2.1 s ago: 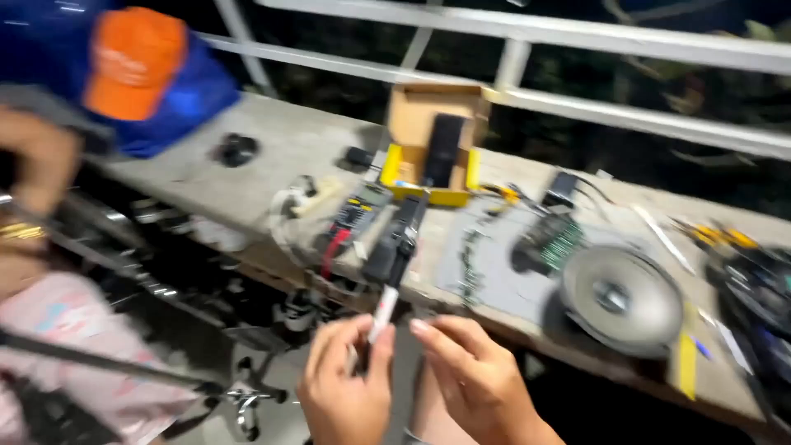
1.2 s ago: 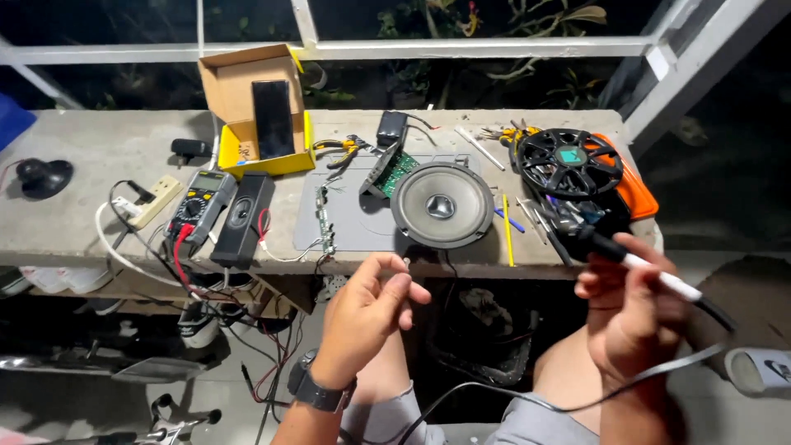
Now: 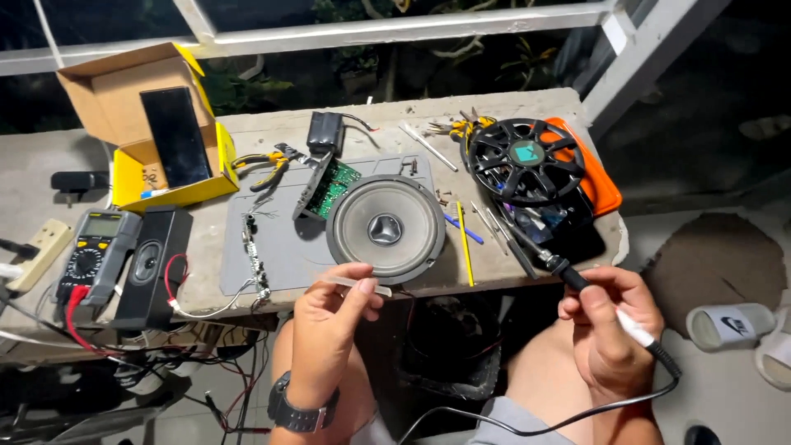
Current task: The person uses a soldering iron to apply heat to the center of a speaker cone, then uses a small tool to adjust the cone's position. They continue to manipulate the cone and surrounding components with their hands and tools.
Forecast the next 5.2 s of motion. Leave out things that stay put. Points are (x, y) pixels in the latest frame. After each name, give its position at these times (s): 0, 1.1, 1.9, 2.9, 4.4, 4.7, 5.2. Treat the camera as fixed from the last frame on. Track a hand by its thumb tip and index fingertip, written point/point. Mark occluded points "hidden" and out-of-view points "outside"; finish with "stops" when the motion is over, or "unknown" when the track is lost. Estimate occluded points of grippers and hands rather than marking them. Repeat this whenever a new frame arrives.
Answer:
black and white soldering iron: (581, 284) (565, 329) (549, 305) (475, 257) (459, 250) stops
translucent glue stick: (358, 284) (442, 332) (330, 276) (356, 231) (357, 229) stops
left hand: (369, 285)/(372, 274) (453, 335)/(454, 328) (357, 274)/(360, 267) (364, 230)/(363, 226) (367, 230)/(368, 220) stops
right hand: (591, 289)/(590, 276) (552, 330)/(563, 315) (560, 308)/(551, 289) (465, 258)/(461, 240) (451, 245)/(447, 238) stops

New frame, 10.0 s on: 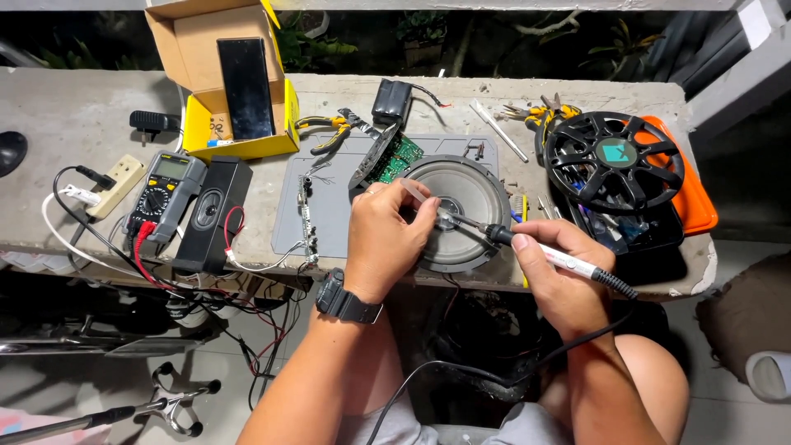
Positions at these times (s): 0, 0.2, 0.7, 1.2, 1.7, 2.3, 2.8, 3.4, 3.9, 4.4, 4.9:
black and white soldering iron: (529, 244) (530, 244) (530, 245) (531, 244) (530, 244) (530, 244) (531, 245) (531, 245) (530, 246) (531, 246) (552, 248)
right hand: (519, 242)/(517, 235) (520, 242)/(518, 236) (520, 244)/(518, 238) (522, 242)/(517, 235) (522, 239)/(518, 232) (521, 240)/(516, 234) (522, 239)/(517, 232) (521, 237)/(516, 232) (520, 238)/(516, 231) (522, 237)/(517, 230) (540, 238)/(536, 231)

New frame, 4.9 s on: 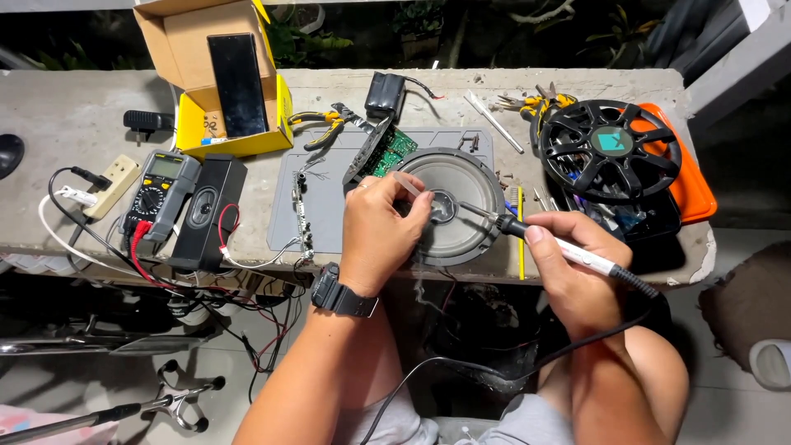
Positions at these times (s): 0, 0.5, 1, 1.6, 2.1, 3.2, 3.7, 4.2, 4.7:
black and white soldering iron: (546, 239) (564, 243) (571, 247) (580, 248) stops
right hand: (534, 229)/(530, 222) (555, 233)/(548, 223) (562, 237)/(555, 227) (570, 240)/(564, 229) stops

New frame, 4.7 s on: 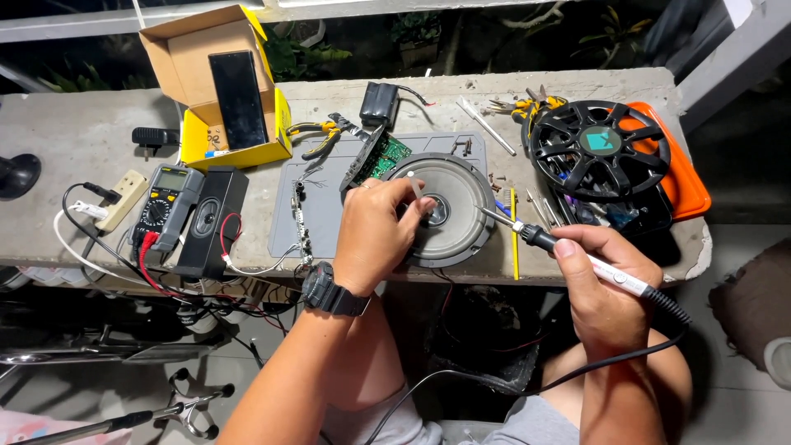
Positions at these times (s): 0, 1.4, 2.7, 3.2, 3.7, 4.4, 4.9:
black and white soldering iron: (573, 250) (545, 237) (502, 234) (503, 235) (503, 236) (505, 231) (524, 283)
left hand: (429, 202)/(424, 197) (421, 202)/(424, 190) (422, 200)/(425, 184) (422, 200)/(426, 184) (422, 204)/(425, 188) (425, 198)/(424, 187) (424, 189)/(422, 180)
right hand: (562, 244)/(556, 235) (526, 248)/(531, 223) (477, 238)/(480, 225) (478, 236)/(478, 224) (481, 236)/(479, 224) (481, 235)/(483, 224) (506, 289)/(501, 280)

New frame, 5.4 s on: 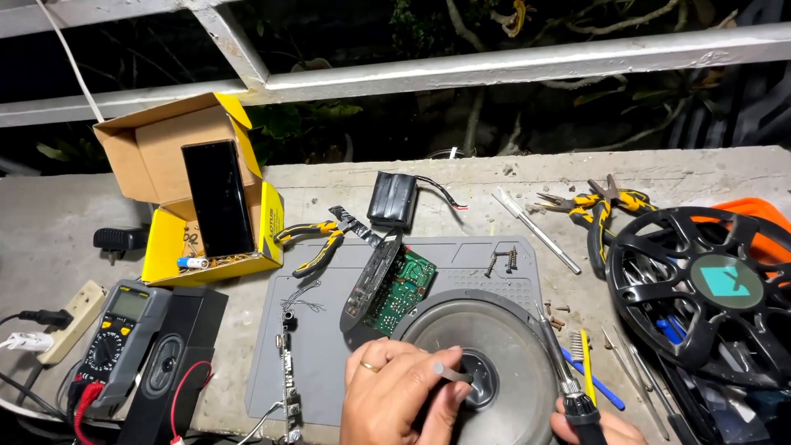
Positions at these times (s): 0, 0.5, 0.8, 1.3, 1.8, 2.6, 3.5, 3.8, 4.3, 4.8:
black and white soldering iron: (588, 429) (582, 426) (581, 427) (569, 443) outside outside outside stops
left hand: (464, 379)/(457, 354) (449, 382)/(458, 356) (449, 381)/(456, 353) (449, 383)/(458, 354) (448, 387)/(459, 360) (449, 388)/(458, 361) (453, 392)/(462, 365) (452, 391)/(460, 365) (456, 390)/(462, 365) (466, 392)/(465, 368)
right hand: outside/(546, 432) (547, 443)/(544, 423) (553, 444)/(545, 428) outside outside outside outside stops

